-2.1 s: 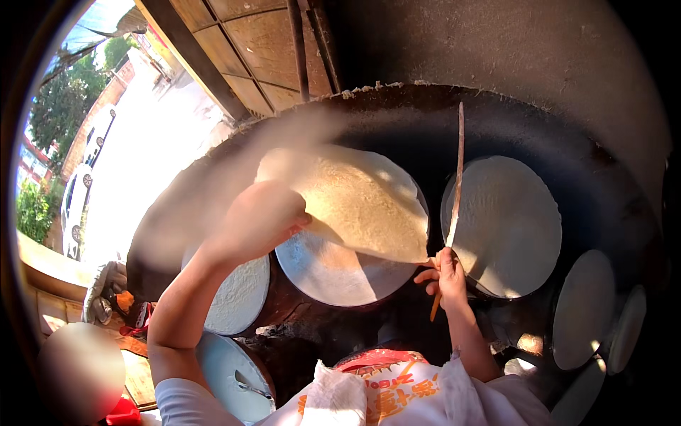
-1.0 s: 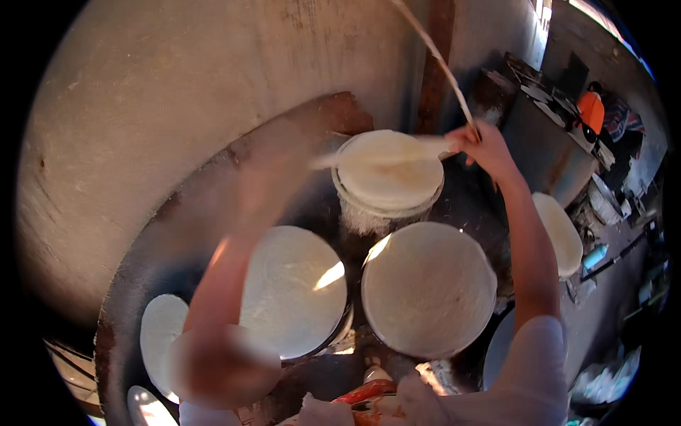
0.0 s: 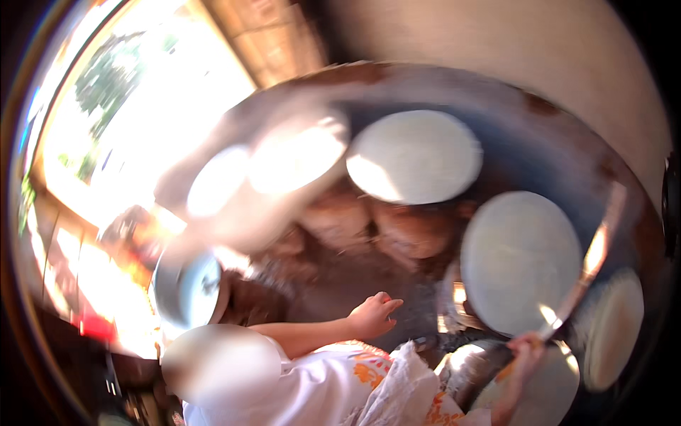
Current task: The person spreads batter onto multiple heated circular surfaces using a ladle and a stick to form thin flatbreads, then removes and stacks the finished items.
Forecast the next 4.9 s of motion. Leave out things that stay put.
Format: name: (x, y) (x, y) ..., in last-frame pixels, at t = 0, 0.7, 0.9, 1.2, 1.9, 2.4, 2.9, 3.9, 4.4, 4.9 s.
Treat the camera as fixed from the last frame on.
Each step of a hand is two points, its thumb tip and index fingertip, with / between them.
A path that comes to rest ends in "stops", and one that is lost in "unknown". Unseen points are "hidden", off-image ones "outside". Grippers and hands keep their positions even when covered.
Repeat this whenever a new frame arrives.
long flat wooden spreading stick: (580, 285) (219, 262) (223, 274) (222, 255) (182, 252) (173, 261) (204, 201) (345, 163) (350, 162) (353, 142)
metal ladle: (211, 286) (214, 291) (214, 295) (210, 282) (139, 264) (128, 267) (152, 208) (309, 133) (299, 130) (278, 139)
left hand: (393, 320)/(401, 302) (231, 302)/(217, 293) (225, 305)/(221, 299) (223, 289)/(221, 287) (155, 265)/(153, 261) (138, 276)/(132, 279) (166, 225)/(165, 215) (317, 151)/(325, 136) (301, 151)/(307, 134) (283, 158)/(285, 141)
right hand: (522, 344)/(519, 342) (240, 259)/(239, 260) (233, 272)/(239, 274) (237, 256)/(237, 253) (195, 260)/(193, 253) (182, 269)/(183, 264) (209, 238)/(215, 221) (335, 195)/(343, 180) (342, 195)/(343, 186) (346, 178)/(348, 167)

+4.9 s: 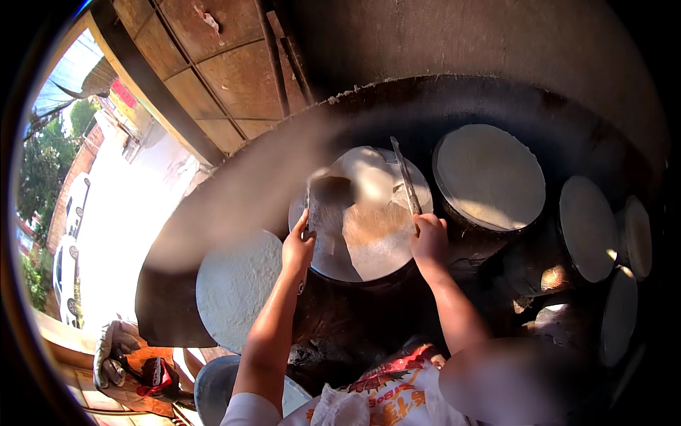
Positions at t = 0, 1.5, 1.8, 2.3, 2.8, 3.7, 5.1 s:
long flat wooden spreading stick: (409, 186) (355, 168) (355, 217) (380, 225) (370, 246) (403, 266) (408, 279)
metal ladle: (308, 213) (298, 264) (302, 303) (340, 304) (282, 283) (290, 313) (373, 274)
left hand: (314, 235)/(305, 211) (319, 295)/(304, 272) (327, 323)/(301, 308) (367, 320)/(340, 308) (287, 304)/(298, 320) (293, 337)/(289, 309) (375, 273)/(377, 293)
right hand: (417, 231)/(415, 217) (391, 178)/(379, 172) (400, 198)/(387, 200) (424, 209)/(408, 211) (404, 286)/(396, 269) (417, 296)/(414, 284) (422, 301)/(417, 294)

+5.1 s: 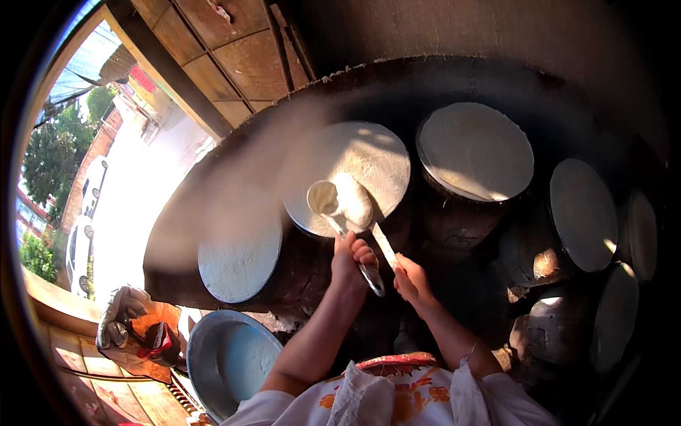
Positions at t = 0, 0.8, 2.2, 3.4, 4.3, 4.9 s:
long flat wooden spreading stick: (382, 242) (523, 419) outside outside outside outside
metal ladle: (340, 229) hidden (586, 413) (586, 409) (548, 419) (553, 422)
right hand: (394, 265)/(392, 259) outside/(509, 421) outside outside outside outside

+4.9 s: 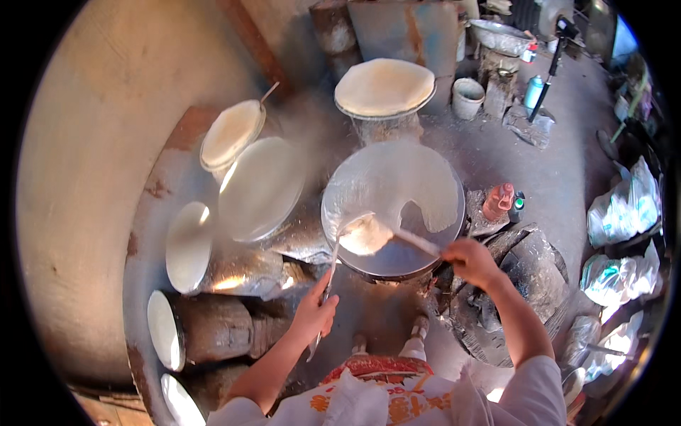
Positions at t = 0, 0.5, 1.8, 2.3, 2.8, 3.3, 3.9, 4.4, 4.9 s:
long flat wooden spreading stick: (413, 240) (350, 248) (447, 206) (465, 215) (468, 239) (432, 211) (274, 406) (209, 408) (178, 356)
metal ladle: (333, 268) (252, 259) (377, 226) (390, 209) (383, 213) (371, 256) outside outside hidden
left hand: (334, 302)/(328, 275) (248, 279)/(252, 253) (376, 271)/(368, 234) (390, 229)/(393, 209) (385, 220)/(382, 214) (357, 278)/(361, 271) outside outside outside
right hand: (463, 267)/(451, 259) (340, 282)/(350, 274) (462, 250)/(462, 239) (473, 267)/(475, 256) (459, 286)/(460, 276) (455, 267)/(452, 255) (310, 389)/(298, 386) (222, 390)/(214, 387) (187, 338)/(183, 336)

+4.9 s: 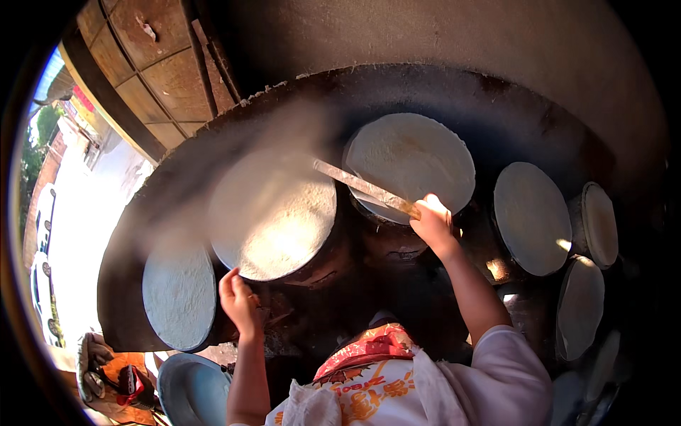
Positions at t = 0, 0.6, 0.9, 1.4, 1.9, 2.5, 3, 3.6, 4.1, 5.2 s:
long flat wooden spreading stick: (370, 190) (393, 119) (510, 149) (453, 116) (408, 107) (621, 242) (609, 289) (639, 290) hidden (600, 322)
thin round flatbread: (411, 165) (422, 136) (441, 144) (411, 167) (405, 166) (555, 229) (570, 306) (597, 311) hidden (609, 376)
left hand: (240, 282)/(240, 274) (395, 143)/(387, 131) (413, 124)/(414, 117) (380, 217)/(391, 198) (392, 241)/(398, 225) (513, 265)/(528, 263) (540, 332)/(550, 333) (593, 256)/(592, 246) (640, 333)/(643, 332) unknown
right hand: (415, 215)/(418, 209) (438, 140)/(439, 134) (492, 181)/(492, 191) (458, 162)/(465, 162) (450, 144)/(452, 143) (593, 265)/(592, 267) (587, 324)/(589, 329) (612, 338)/(617, 338) unknown

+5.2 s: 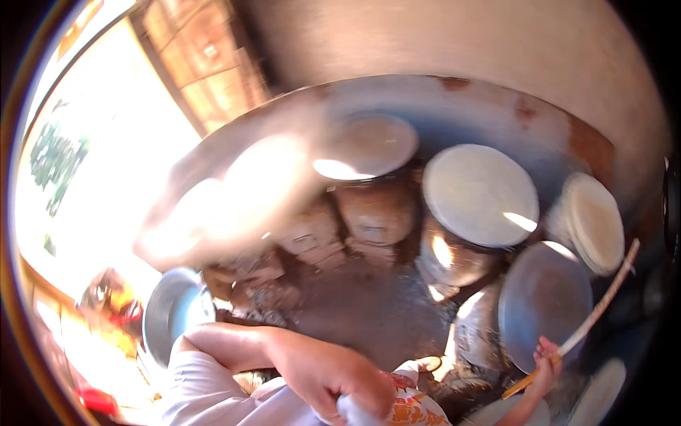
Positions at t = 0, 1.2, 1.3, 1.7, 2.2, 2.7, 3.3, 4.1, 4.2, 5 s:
long flat wooden spreading stick: (583, 326) (202, 293) (206, 303) (221, 306) (154, 283) (160, 280) (311, 171) (400, 150) (408, 160) (393, 148)
metal ladle: hidden (216, 330) (211, 336) (224, 311) (125, 286) (125, 292) (268, 145) (377, 129) (369, 129) (325, 139)
left hand: outside (221, 332)/(216, 333) (213, 335)/(210, 335) (221, 309)/(222, 312) (129, 294)/(124, 287) (126, 299)/(125, 308) (261, 147)/(249, 159) (377, 137)/(381, 127) (369, 139)/(374, 129) (321, 153)/(325, 143)
right hand: (541, 357)/(545, 344) (216, 290)/(217, 290) (216, 289)/(219, 291) (227, 305)/(230, 304) (167, 286)/(164, 286) (180, 292)/(177, 292) (305, 209)/(312, 190) (390, 183)/(398, 170) (392, 189)/(396, 180) (398, 174)/(397, 163)

